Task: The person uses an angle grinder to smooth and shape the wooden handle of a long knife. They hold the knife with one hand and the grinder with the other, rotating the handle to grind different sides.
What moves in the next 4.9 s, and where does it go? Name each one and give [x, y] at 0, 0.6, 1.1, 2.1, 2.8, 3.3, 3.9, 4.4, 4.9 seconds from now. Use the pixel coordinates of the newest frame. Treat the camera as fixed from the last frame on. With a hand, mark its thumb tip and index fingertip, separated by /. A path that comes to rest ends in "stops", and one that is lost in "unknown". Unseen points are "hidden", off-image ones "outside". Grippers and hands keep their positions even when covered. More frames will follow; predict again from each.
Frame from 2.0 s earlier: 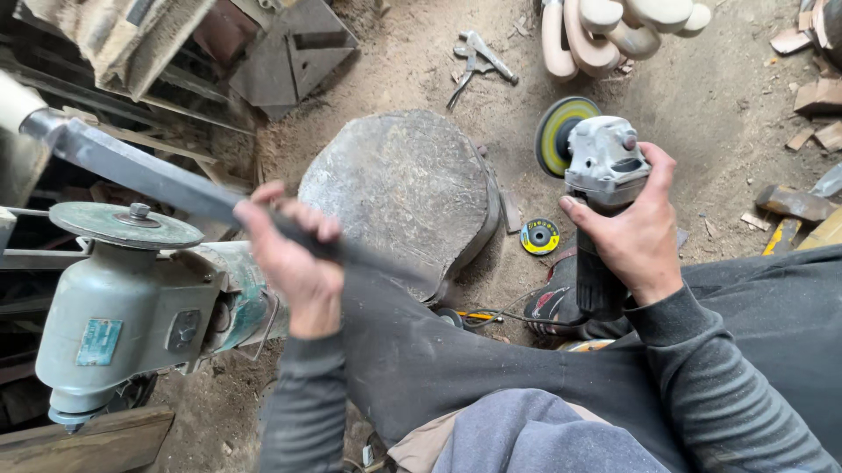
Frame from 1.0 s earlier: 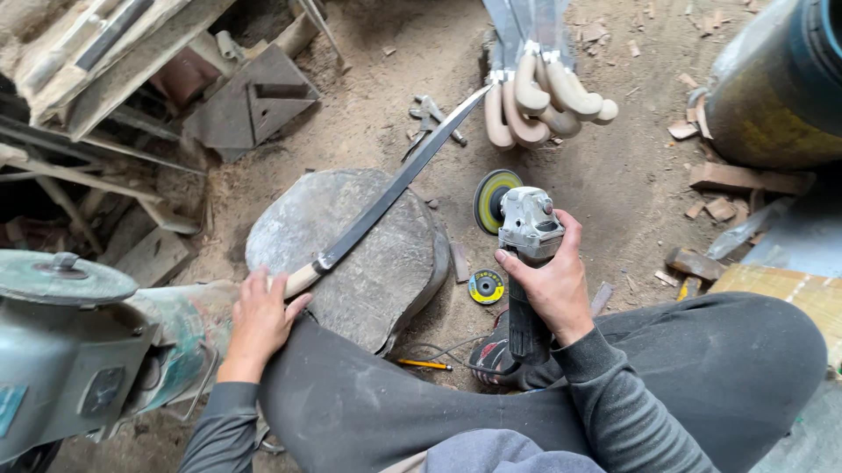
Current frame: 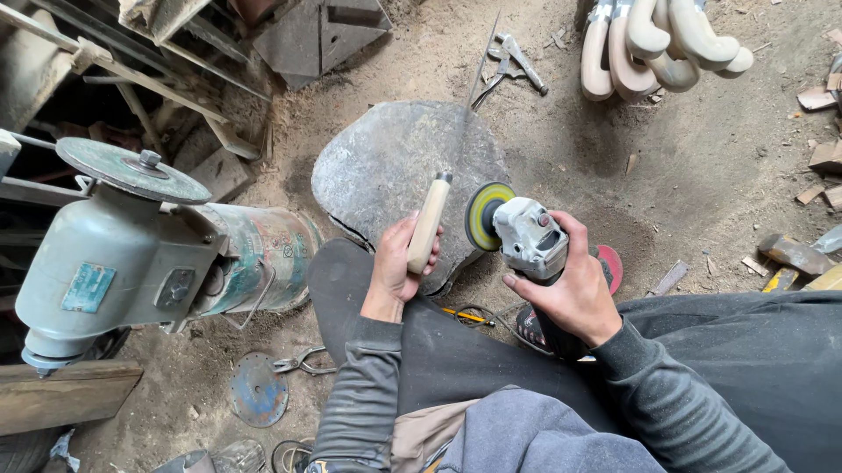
long knife with wooden handle: [458, 147] [457, 151] [463, 145] [459, 153] [443, 144] [244, 127] [277, 212] [326, 272] [328, 286]
angle grinder with yellow disc: [537, 256] [492, 297] [522, 222] [481, 296] [560, 214] [588, 205] [578, 207] [547, 222] [505, 243]
left hand: [413, 212]/[436, 228] [416, 225]/[435, 227] [422, 233]/[437, 242] [415, 245]/[434, 244] [406, 258]/[435, 266] [422, 188]/[417, 194] [176, 265]/[219, 202] [216, 334]/[291, 287] [229, 353]/[302, 301]
right hand: [509, 280]/[555, 211] [484, 326]/[494, 250] [501, 252]/[534, 183] [486, 325]/[486, 252] [531, 237]/[576, 171] [558, 224]/[614, 163] [545, 232]/[594, 175] [522, 247]/[565, 187] [488, 273]/[519, 202]

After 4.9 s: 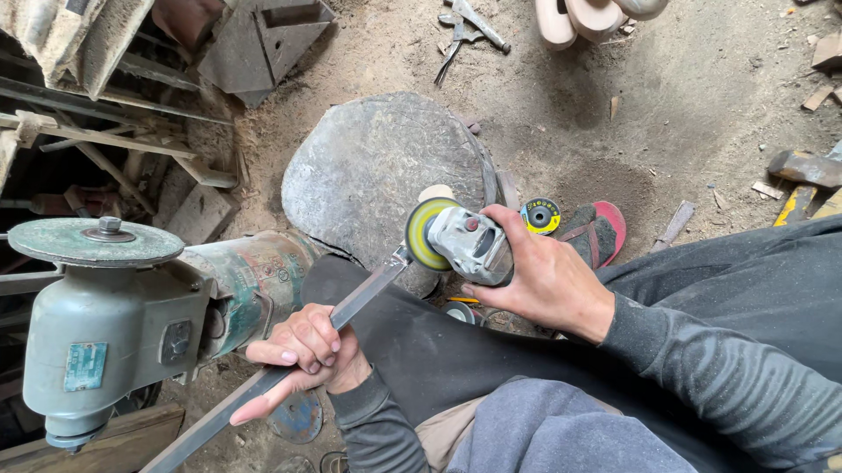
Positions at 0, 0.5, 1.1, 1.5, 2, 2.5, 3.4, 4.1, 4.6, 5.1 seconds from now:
long knife with wooden handle: [316, 335] [321, 329] [315, 328] [315, 327] [311, 319] [304, 321] [340, 271] [436, 240] [446, 206] [436, 193]
angle grinder with yellow disc: [482, 256] [508, 223] [507, 227] [486, 251] [516, 202] [474, 261] [574, 174] [605, 182] [617, 187] [616, 187]
left hand: [234, 426]/[291, 361] [229, 426]/[288, 363] [218, 416]/[277, 359] [217, 412]/[277, 358] [216, 400]/[272, 352] [213, 393]/[257, 341] [319, 311]/[307, 273] [437, 252]/[453, 232] [426, 181]/[438, 186] [416, 177]/[427, 164]
right hand: [471, 291]/[487, 209] [489, 255]/[515, 180] [490, 263]/[514, 186] [474, 286]/[492, 203] [495, 233]/[524, 160] [465, 292]/[481, 212] [540, 197]/[596, 125] [570, 202]/[636, 132] [578, 201]/[645, 137] [577, 205]/[643, 138]

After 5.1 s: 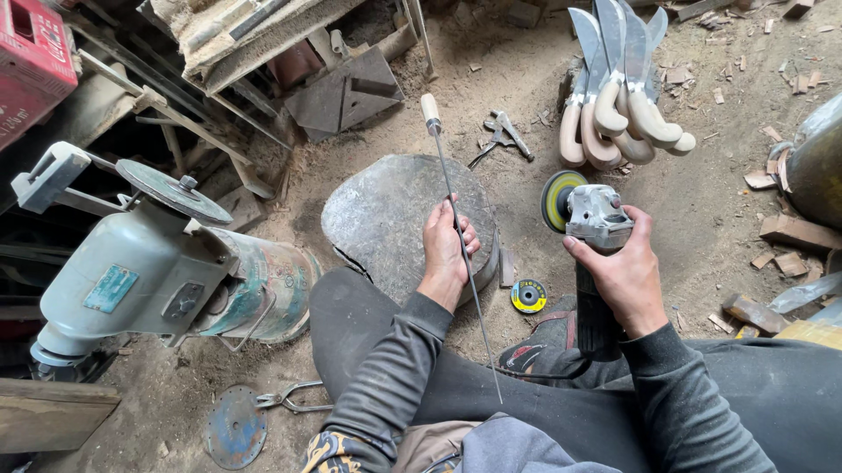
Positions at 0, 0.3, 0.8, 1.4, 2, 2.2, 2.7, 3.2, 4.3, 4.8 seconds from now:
long knife with wooden handle: [457, 221] [429, 221] [405, 316] [379, 323] [364, 311] [367, 311] [368, 311] [370, 304] [336, 223] [335, 230]
angle grinder with yellow disc: [600, 239] [601, 241] [543, 243] [484, 252] [551, 226] [546, 225] [537, 230] [542, 230] [547, 220] [546, 222]
left hand: [446, 203]/[456, 197] [436, 222]/[438, 228] [395, 349]/[407, 346] [372, 346]/[376, 344] [354, 338]/[367, 342] [355, 338]/[368, 342] [356, 338]/[369, 344] [353, 329]/[366, 343] [317, 233]/[317, 252] [316, 238]/[316, 256]
right hand: [569, 243]/[624, 210] [571, 245]/[626, 212] [521, 263]/[561, 209] [474, 277]/[497, 219] [528, 231]/[569, 205] [524, 233]/[566, 203] [514, 237]/[553, 211] [519, 243]/[561, 208] [525, 230]/[566, 195] [523, 233]/[564, 200]

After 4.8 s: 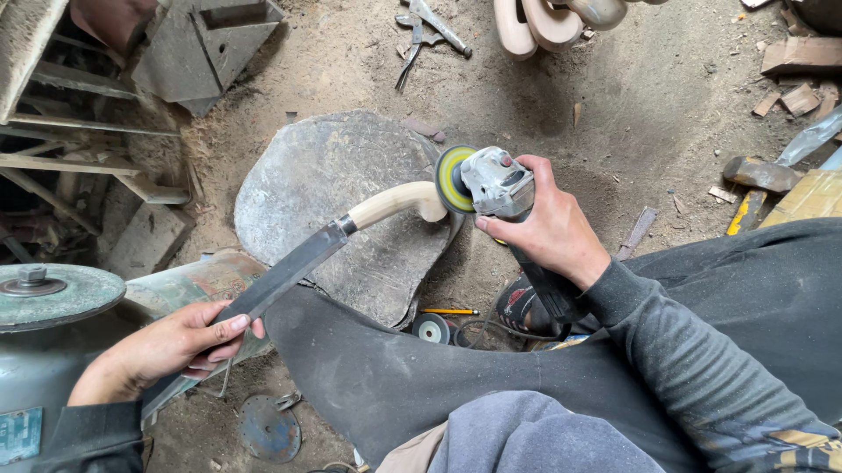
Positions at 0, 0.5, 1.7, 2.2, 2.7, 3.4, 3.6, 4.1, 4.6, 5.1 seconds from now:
long knife with wooden handle: [263, 292] [293, 336] [345, 366] [360, 368] [367, 371] [369, 370] [369, 371] [365, 370] [362, 369] [344, 362]
angle grinder with yellow disc: [505, 198] [451, 239] [444, 284] [494, 223] [477, 241] [474, 246] [484, 232] [475, 244] [470, 252] [493, 208]
left hand: [245, 317]/[257, 332] [278, 370]/[293, 379] [343, 408]/[360, 413] [362, 412]/[379, 415] [371, 415]/[390, 419] [372, 416]/[391, 421] [371, 418]/[391, 422] [368, 420]/[389, 426] [362, 421]/[384, 426] [339, 409]/[358, 417]
right hand: [481, 225]/[521, 157] [439, 275]/[461, 192] [440, 314]/[455, 233] [472, 251]/[511, 182] [462, 270]/[495, 197] [461, 275]/[490, 202] [467, 266]/[500, 194] [463, 273]/[492, 200] [462, 278]/[488, 205] [473, 238]/[512, 169]

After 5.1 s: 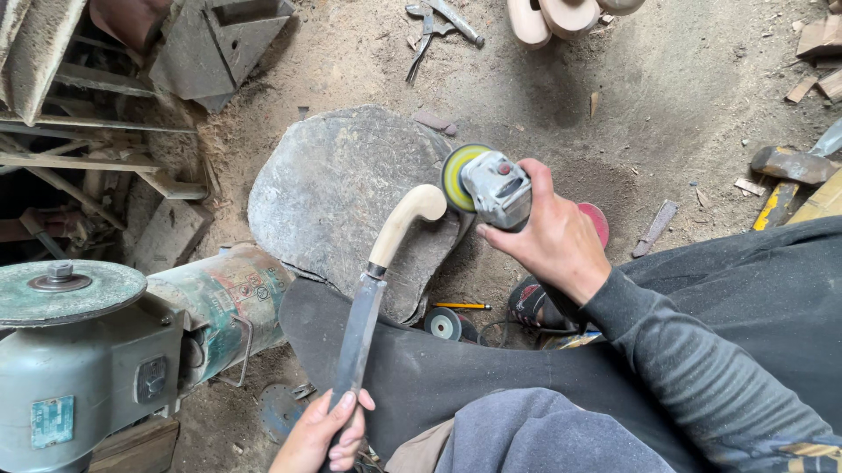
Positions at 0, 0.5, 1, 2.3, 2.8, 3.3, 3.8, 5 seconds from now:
long knife with wooden handle: [354, 352] [328, 343] [316, 333] [414, 277] [431, 226] [411, 202] [377, 352] [315, 353]
angle grinder with yellow disc: [504, 202] [491, 217] [488, 193] [545, 185] [567, 199] [564, 203] [546, 206] [508, 208]
left hand: [348, 398]/[367, 406] [321, 373]/[336, 386] [307, 361]/[321, 374] [403, 300]/[425, 314] [417, 211]/[437, 223] [392, 178]/[413, 191] [370, 370]/[382, 384] [319, 360]/[301, 388]
right hand: [483, 232]/[525, 162] [477, 249]/[509, 174] [469, 225]/[508, 149] [513, 208]/[569, 137] [528, 215]/[589, 145] [528, 218]/[586, 149] [515, 232]/[564, 156] [484, 235]/[524, 163]

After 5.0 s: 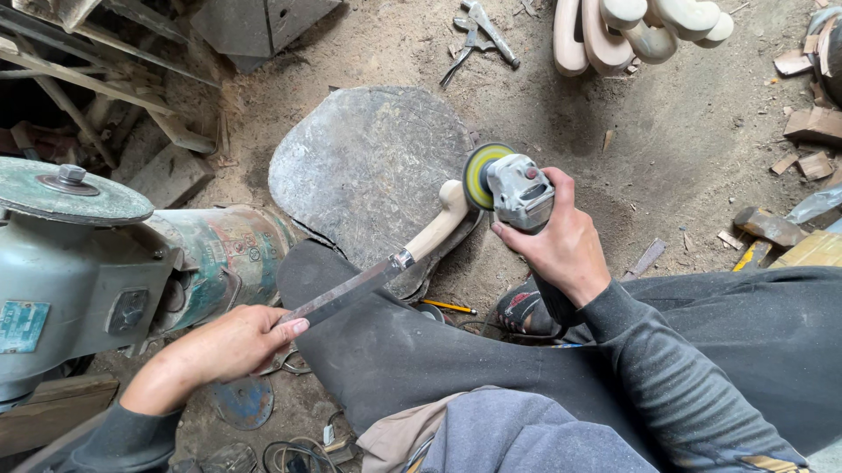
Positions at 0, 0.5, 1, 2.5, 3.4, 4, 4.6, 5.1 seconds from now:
long knife with wooden handle: [303, 317] [274, 286] [254, 243] [364, 338] [349, 133] [453, 135] [445, 137] [455, 175]
angle grinder with yellow disc: [525, 208] [498, 214] [500, 213] [544, 203] [625, 196] [637, 199] [489, 277] [426, 309]
left hand: [307, 323]/[280, 351] [286, 293]/[240, 323] [270, 249]/[213, 275] [356, 350]/[350, 371] [355, 121]/[364, 112] [341, 187]/[340, 184] [337, 270]/[358, 254] [340, 301]/[367, 283]
right hand: [497, 229]/[547, 169] [482, 238]/[521, 175] [483, 238]/[524, 173] [514, 219]/[568, 167] [585, 201]/[660, 157] [594, 204]/[676, 155] [472, 306]/[499, 233] [429, 332]/[418, 274]

